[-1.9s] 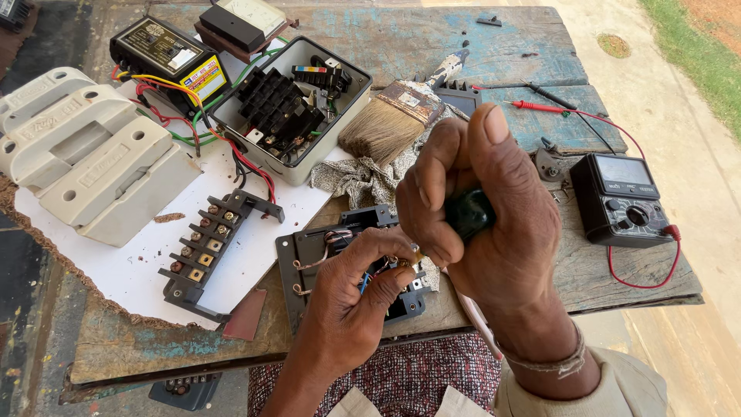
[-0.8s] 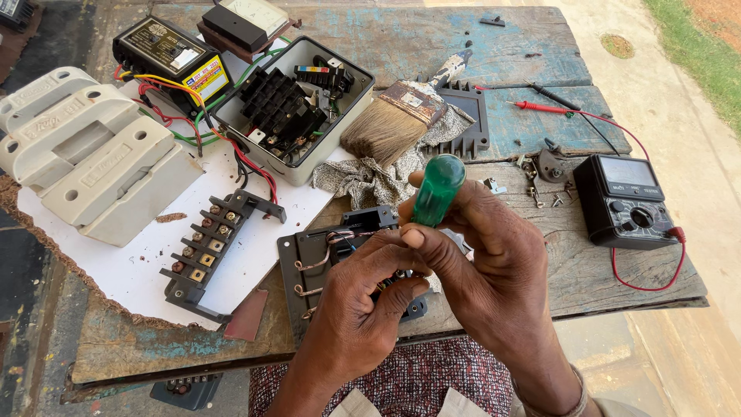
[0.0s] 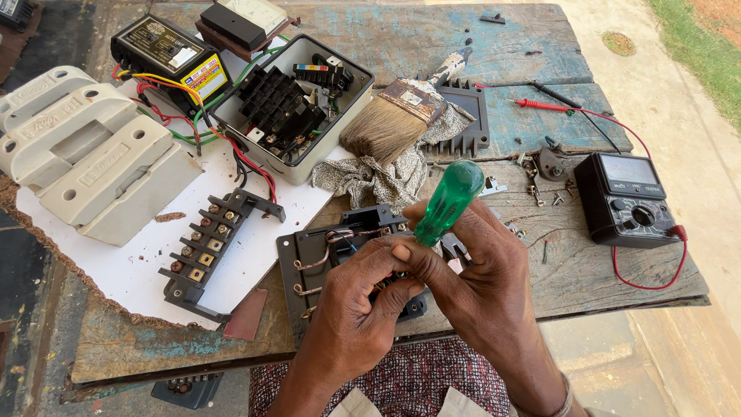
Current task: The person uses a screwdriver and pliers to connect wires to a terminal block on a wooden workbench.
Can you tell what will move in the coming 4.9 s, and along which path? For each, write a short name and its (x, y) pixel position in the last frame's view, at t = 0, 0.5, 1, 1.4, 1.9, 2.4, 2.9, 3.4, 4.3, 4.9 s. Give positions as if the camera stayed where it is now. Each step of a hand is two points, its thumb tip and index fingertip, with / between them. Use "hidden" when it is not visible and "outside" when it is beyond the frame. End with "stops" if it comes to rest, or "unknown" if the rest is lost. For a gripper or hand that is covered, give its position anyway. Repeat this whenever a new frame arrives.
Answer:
green-handled screwdriver: (433, 227) (431, 223) (437, 220) (440, 217) (448, 215) (447, 221) (448, 211) (449, 221) (444, 207) (465, 205)
left hand: (419, 280)/(424, 265) (415, 280)/(420, 265) (412, 279)/(415, 258) (417, 283)/(417, 266) (389, 264)/(389, 249) (386, 279)/(397, 255) (373, 295)/(393, 268) (368, 301)/(388, 276) (370, 286)/(389, 268) (373, 290)/(391, 268)
right hand: (401, 255)/(412, 213) (407, 250)/(420, 201) (414, 249)/(427, 198) (417, 247)/(432, 197) (421, 243)/(436, 188) (421, 253)/(429, 205) (420, 247)/(425, 210) (416, 255)/(417, 222) (419, 246)/(416, 213) (436, 243)/(432, 211)

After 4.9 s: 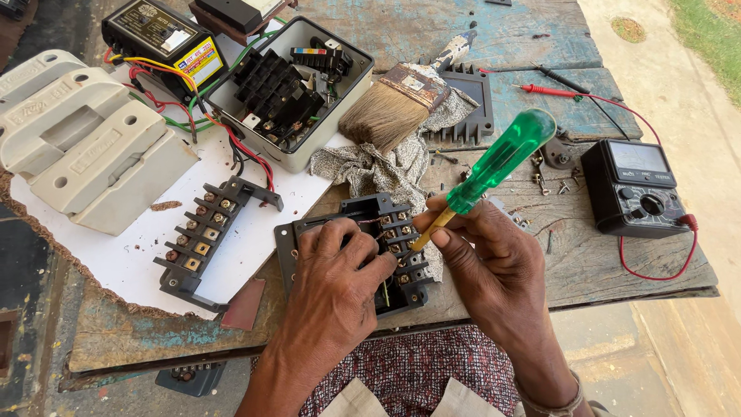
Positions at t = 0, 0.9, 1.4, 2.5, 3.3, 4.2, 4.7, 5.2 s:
green-handled screwdriver: (467, 196) (450, 204) (461, 203) stops
right hand: (437, 236)/(433, 202) (462, 225)/(463, 209) (400, 267)/(416, 257) (397, 267)/(419, 270) (397, 265)/(416, 269) (395, 268)/(417, 270) (401, 262)/(414, 260) (403, 266)/(407, 258)

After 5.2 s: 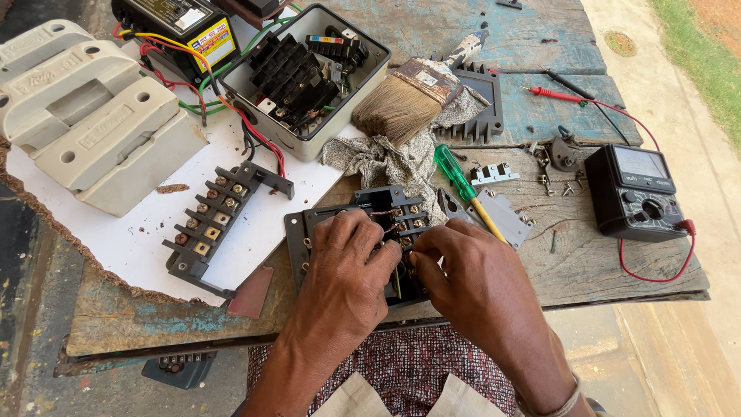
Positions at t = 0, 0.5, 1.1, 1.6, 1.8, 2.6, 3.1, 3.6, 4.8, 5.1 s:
left hand: (381, 274)/(396, 252) (381, 269)/(398, 246) (380, 267)/(397, 247) (380, 269)/(396, 249) (382, 270)/(397, 247) (380, 269)/(395, 249) (380, 268)/(395, 250) (380, 268)/(395, 248) (471, 274)/(489, 248) (494, 273)/(508, 253)
right hand: (418, 259)/(421, 251) (415, 255)/(428, 260) (411, 258)/(428, 263) (413, 257)/(435, 269) (409, 253)/(428, 266) (418, 257)/(424, 258) (407, 262)/(425, 260) (413, 257)/(432, 263) (536, 246)/(544, 251) (555, 234)/(552, 243)

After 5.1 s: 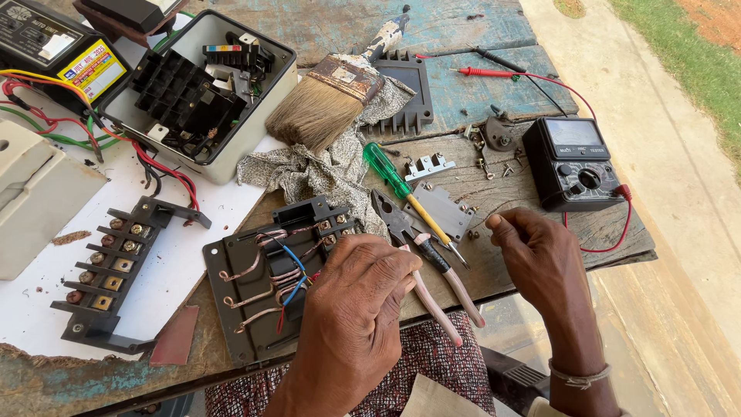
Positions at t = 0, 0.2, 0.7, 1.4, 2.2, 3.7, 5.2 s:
small metal terminal screw: hidden hidden (401, 269) (387, 276) (369, 273) (329, 271) hidden
left hand: (407, 278)/(415, 256) (421, 277)/(423, 239) (387, 284)/(396, 246) (382, 289)/(386, 260) (327, 287)/(318, 266) (313, 284)/(315, 273) (313, 282)/(318, 267)
right hand: (491, 218)/(493, 226) (469, 235)/(460, 237) (421, 276)/(410, 263) (399, 276)/(392, 271) (378, 281)/(371, 275) (338, 272)/(347, 266) (339, 274)/(352, 275)

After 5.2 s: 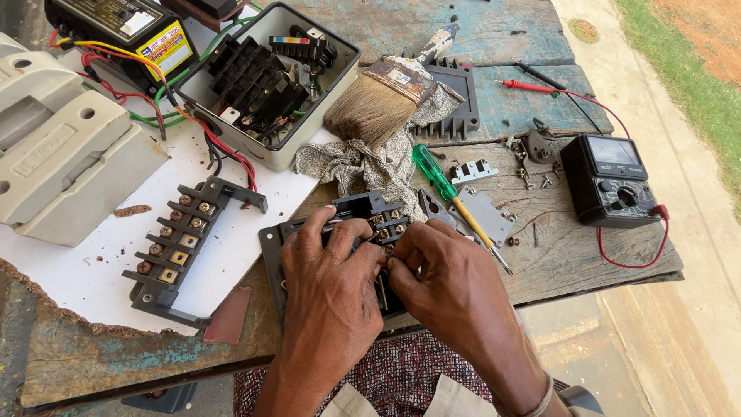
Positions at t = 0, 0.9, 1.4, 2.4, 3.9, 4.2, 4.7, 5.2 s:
green-handled screwdriver: (455, 200) (455, 200) (455, 200) (455, 200) (441, 178) (474, 179) (488, 202) (486, 200)
left hand: (370, 274)/(375, 259) (369, 276)/(371, 257) (368, 277)/(371, 259) (367, 276)/(373, 265) (437, 247)/(431, 237) (430, 248)/(425, 233) (401, 261)/(401, 246) (365, 280)/(379, 263)
right hand: (398, 266)/(410, 268) (392, 259)/(407, 267) (392, 263)/(412, 270) (393, 264)/(408, 263) (441, 214)/(466, 126) (448, 209)/(549, 65) (446, 211)/(559, 103) (473, 207)/(547, 98)

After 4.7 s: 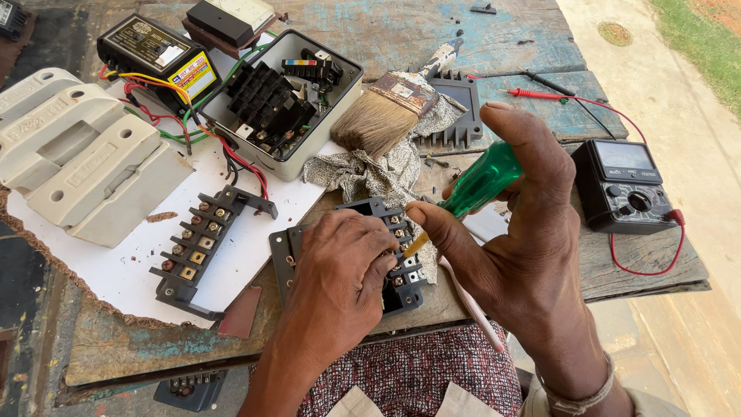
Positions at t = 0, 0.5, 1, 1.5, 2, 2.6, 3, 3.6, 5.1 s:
green-handled screwdriver: (460, 203) (458, 201) (449, 206) (459, 208) (454, 213) (456, 227) (463, 220) (453, 226) (455, 231)
left hand: (394, 261)/(395, 246) (365, 280)/(378, 264) (374, 270)/(381, 265) (372, 273)/(381, 265) (372, 268)/(380, 267) (369, 273)/(381, 265) (372, 271)/(381, 268) (368, 275)/(379, 272) (371, 280)/(384, 275)
right hand: (418, 211)/(503, 111) (441, 206)/(498, 106) (441, 218)/(481, 126) (441, 209)/(500, 134) (455, 228)/(486, 150) (442, 229)/(449, 146) (449, 200)/(494, 142) (463, 236)/(486, 169) (451, 213)/(502, 141)

